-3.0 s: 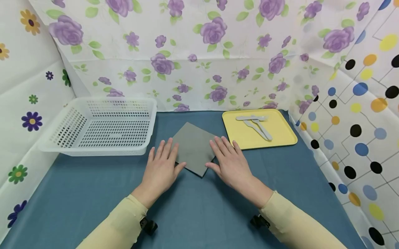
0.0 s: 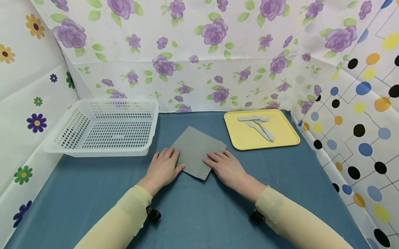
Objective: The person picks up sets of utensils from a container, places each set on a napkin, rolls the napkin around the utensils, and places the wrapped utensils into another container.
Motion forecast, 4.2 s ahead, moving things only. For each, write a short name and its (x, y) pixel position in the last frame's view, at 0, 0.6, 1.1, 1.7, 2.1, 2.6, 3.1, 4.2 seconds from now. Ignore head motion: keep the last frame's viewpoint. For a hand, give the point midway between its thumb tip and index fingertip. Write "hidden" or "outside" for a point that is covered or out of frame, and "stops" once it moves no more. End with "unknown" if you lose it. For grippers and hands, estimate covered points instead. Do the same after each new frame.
gray napkin: (197, 153) (199, 159) (201, 164) (200, 164) (201, 165) (201, 165) (204, 167) (205, 167)
left hand: (179, 157) (181, 163) (183, 167) (183, 167) (183, 167) (184, 168) (187, 169) (192, 170)
right hand: (205, 163) (207, 170) (209, 175) (214, 161) (218, 153) (223, 157) (228, 160) (209, 167)

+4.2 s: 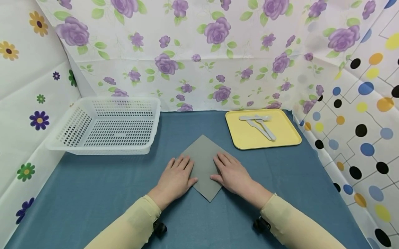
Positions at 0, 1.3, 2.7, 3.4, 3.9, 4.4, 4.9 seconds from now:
right hand: (211, 166) (212, 167) (234, 145) (245, 138) (252, 134) (257, 131) (260, 129)

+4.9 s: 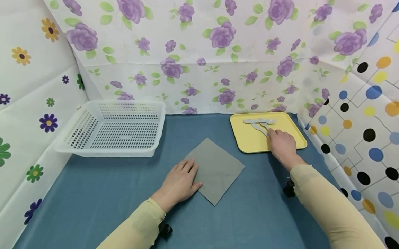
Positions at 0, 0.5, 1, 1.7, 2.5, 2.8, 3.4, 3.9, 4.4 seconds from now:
white plastic spoon: (267, 127) (267, 128) (267, 129) (266, 130) (267, 135) (267, 137) (266, 138) (256, 140) (245, 144)
right hand: (265, 133) (265, 133) (265, 134) (261, 138) (258, 138) (258, 138) (257, 140) (250, 142) (241, 145)

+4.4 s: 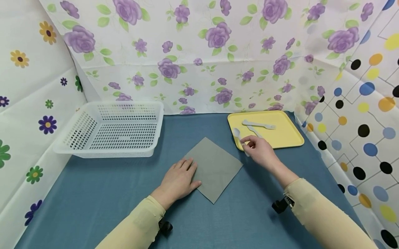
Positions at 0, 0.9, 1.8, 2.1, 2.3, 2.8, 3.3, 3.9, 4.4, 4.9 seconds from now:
white plastic spoon: (241, 142) (220, 151) (209, 152) (209, 154) (209, 154) (206, 154) stops
right hand: (239, 143) (219, 153) (207, 154) (205, 158) (204, 159) (203, 157) (204, 161) stops

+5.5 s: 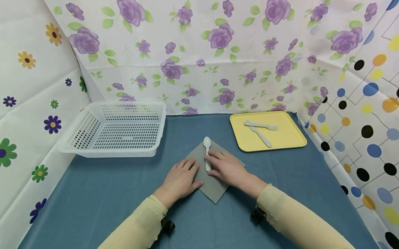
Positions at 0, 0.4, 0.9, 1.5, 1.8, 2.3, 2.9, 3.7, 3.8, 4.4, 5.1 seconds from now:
right hand: (204, 164) (206, 161) (210, 156) (218, 151) (222, 149) (228, 148) (235, 145) (243, 139) (244, 139) (249, 137) (252, 137)

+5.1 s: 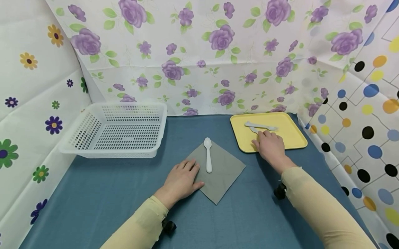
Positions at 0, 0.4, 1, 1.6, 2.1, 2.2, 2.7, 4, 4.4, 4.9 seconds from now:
white plastic knife: (255, 131) (255, 131) (256, 131) (255, 131) (254, 131) (254, 131) (255, 131) (259, 134) (258, 136) (258, 139)

